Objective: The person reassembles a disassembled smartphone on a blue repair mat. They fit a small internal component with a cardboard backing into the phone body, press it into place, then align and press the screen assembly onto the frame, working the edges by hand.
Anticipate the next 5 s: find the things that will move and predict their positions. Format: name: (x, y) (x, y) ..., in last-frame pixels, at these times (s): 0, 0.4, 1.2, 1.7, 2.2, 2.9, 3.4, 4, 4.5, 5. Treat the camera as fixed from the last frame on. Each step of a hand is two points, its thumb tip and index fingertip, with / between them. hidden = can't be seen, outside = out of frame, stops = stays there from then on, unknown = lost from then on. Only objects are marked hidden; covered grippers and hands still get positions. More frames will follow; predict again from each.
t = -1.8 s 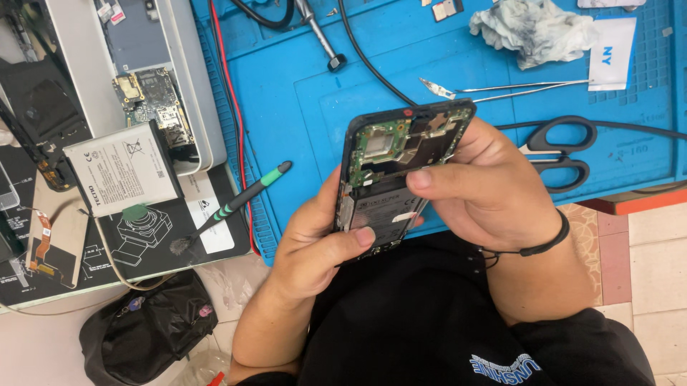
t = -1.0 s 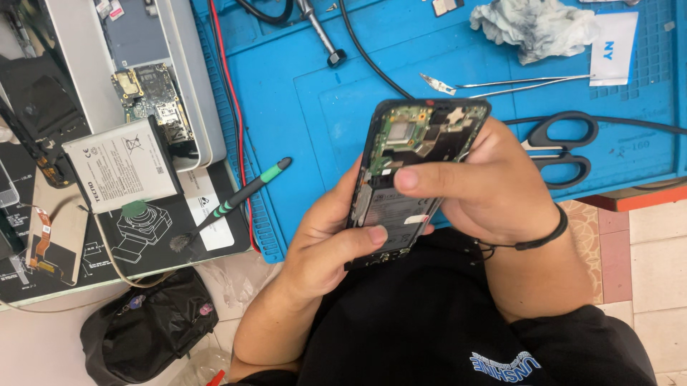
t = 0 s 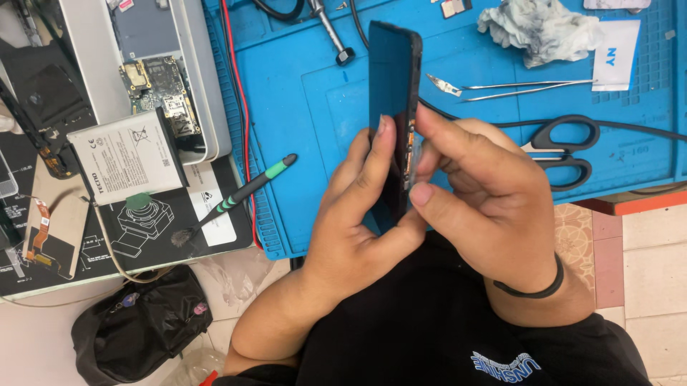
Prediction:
left hand: (420, 214)/(383, 128) (433, 215)/(405, 129) (433, 216)/(404, 136) (434, 220)/(402, 141) (434, 219)/(401, 142) (433, 219)/(401, 142) (434, 219)/(400, 141) (433, 217)/(398, 139) (434, 219)/(396, 140) (442, 216)/(391, 130)
right hand: (413, 190)/(426, 117) (429, 177)/(442, 125) (427, 183)/(439, 132) (425, 187)/(436, 131) (426, 187)/(436, 131) (426, 188)/(434, 128) (426, 188)/(433, 131) (423, 189)/(430, 128) (424, 188)/(430, 127) (417, 204)/(435, 122)

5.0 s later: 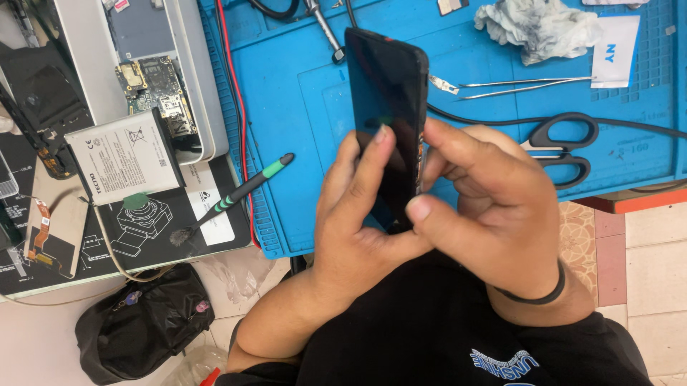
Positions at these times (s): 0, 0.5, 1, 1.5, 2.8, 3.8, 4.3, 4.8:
black Tecno smartphone with exposed back: (388, 129) (414, 113) (407, 141) (390, 137) (387, 134) (366, 135) (397, 173) (395, 175)
left hand: (440, 215)/(386, 130) (387, 184)/(329, 112) (379, 157)/(376, 115) (377, 128)/(380, 119) (372, 124)/(376, 121) (410, 203)/(389, 122) (391, 248)/(431, 190) (380, 250)/(432, 196)
right hand: (414, 204)/(431, 122) (441, 167)/(467, 81) (427, 144)/(433, 123) (403, 122)/(402, 92) (401, 117)/(405, 96) (416, 164)/(407, 110) (411, 129)/(444, 57) (415, 138)/(446, 64)

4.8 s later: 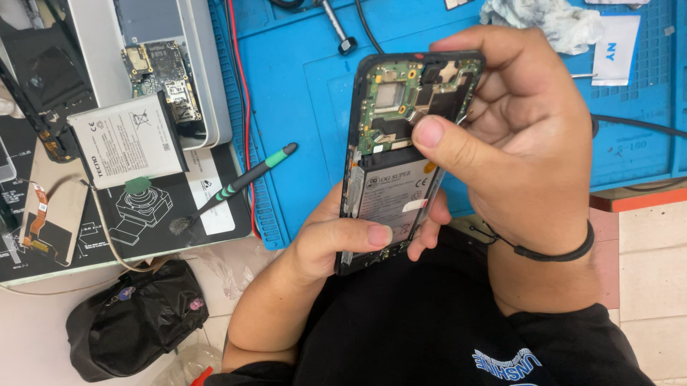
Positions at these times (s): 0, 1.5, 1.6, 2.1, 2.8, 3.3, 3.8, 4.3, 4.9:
black Tecno smartphone with exposed back: (400, 161) (400, 171) (399, 171) (394, 165) (409, 175) (415, 179) (420, 176) (436, 186) (437, 190)
left hand: (384, 235)/(435, 186) (379, 236)/(435, 189) (381, 237)/(438, 194) (379, 234)/(434, 187) (388, 244)/(440, 196) (395, 247)/(435, 224) (401, 237)/(440, 199) (399, 257)/(438, 197) (404, 260)/(406, 191)
right hand: (422, 124)/(454, 51) (440, 141)/(437, 106) (442, 140)/(437, 108) (453, 147)/(440, 109) (448, 164)/(448, 120) (438, 166)/(471, 131) (423, 165)/(455, 119) (442, 205)/(441, 148) (445, 213)/(438, 184)

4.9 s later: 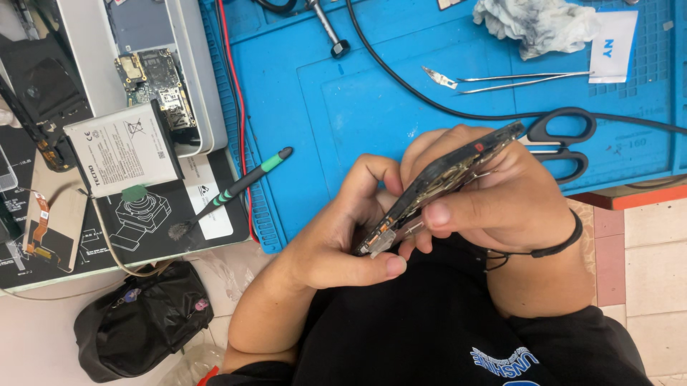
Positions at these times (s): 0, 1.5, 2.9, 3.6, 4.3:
black Tecno smartphone with exposed back: (429, 193) (409, 127) (405, 131) stops
left hand: (397, 264)/(400, 194) (419, 240)/(387, 120) (421, 244)/(387, 125) stops
right hand: (438, 217)/(431, 188) (450, 176)/(459, 114) (439, 183)/(446, 128) stops

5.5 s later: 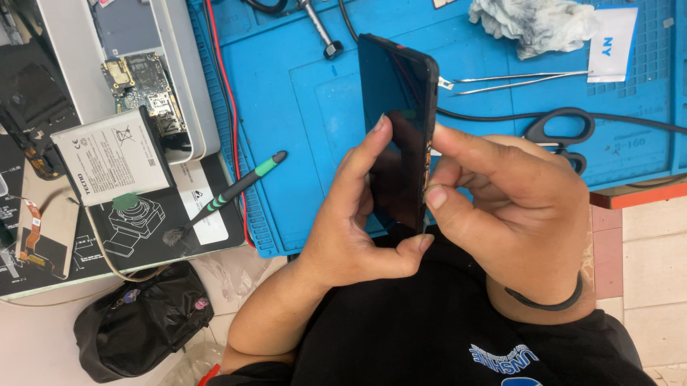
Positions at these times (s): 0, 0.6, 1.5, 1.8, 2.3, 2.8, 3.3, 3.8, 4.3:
black Tecno smartphone with exposed back: (398, 137) (400, 137) (400, 137) (400, 138) (384, 109) (347, 148) stops
left hand: (425, 248)/(382, 133) (423, 248)/(384, 133) (424, 247)/(385, 133) (425, 247)/(383, 135) (408, 205)/(304, 116) (335, 133)/(273, 64) (341, 120)/(255, 58) (341, 128)/(253, 59) (336, 129)/(248, 63)
right hand: (438, 190)/(441, 137) (437, 191)/(443, 139) (439, 193)/(445, 138) (438, 192)/(445, 135) (418, 171)/(421, 103) (384, 179)/(381, 128) (381, 178)/(378, 127) (380, 181)/(383, 125) (383, 180)/(387, 127)

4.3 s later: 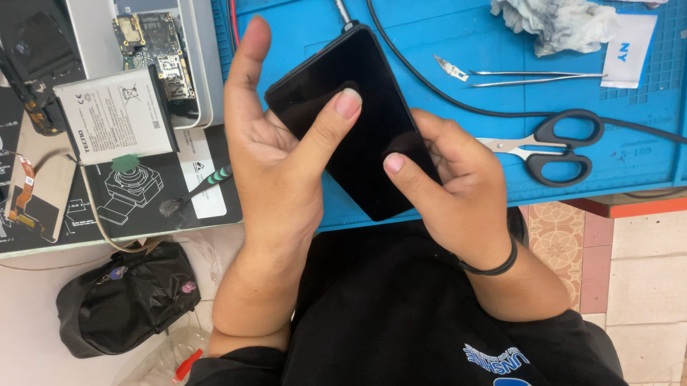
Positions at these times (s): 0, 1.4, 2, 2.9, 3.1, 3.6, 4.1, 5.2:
black Tecno smartphone with exposed back: (357, 123) (322, 223) (320, 247) (344, 140) (323, 120) (358, 125) (362, 126) (368, 130)
left hand: (349, 105)/(265, 30) (252, 293)/(192, 63) (231, 276)/(134, 54) (359, 192)/(329, 90) (365, 173)/(346, 111) (388, 188)/(373, 132) (393, 192)/(376, 135) (396, 192)/(373, 112)
right hand: (389, 166)/(398, 112) (385, 230)/(372, 224) (388, 245)/(373, 237) (385, 186)/(413, 137) (382, 214)/(396, 146) (410, 185)/(439, 110) (412, 184)/(438, 121) (413, 184)/(430, 129)

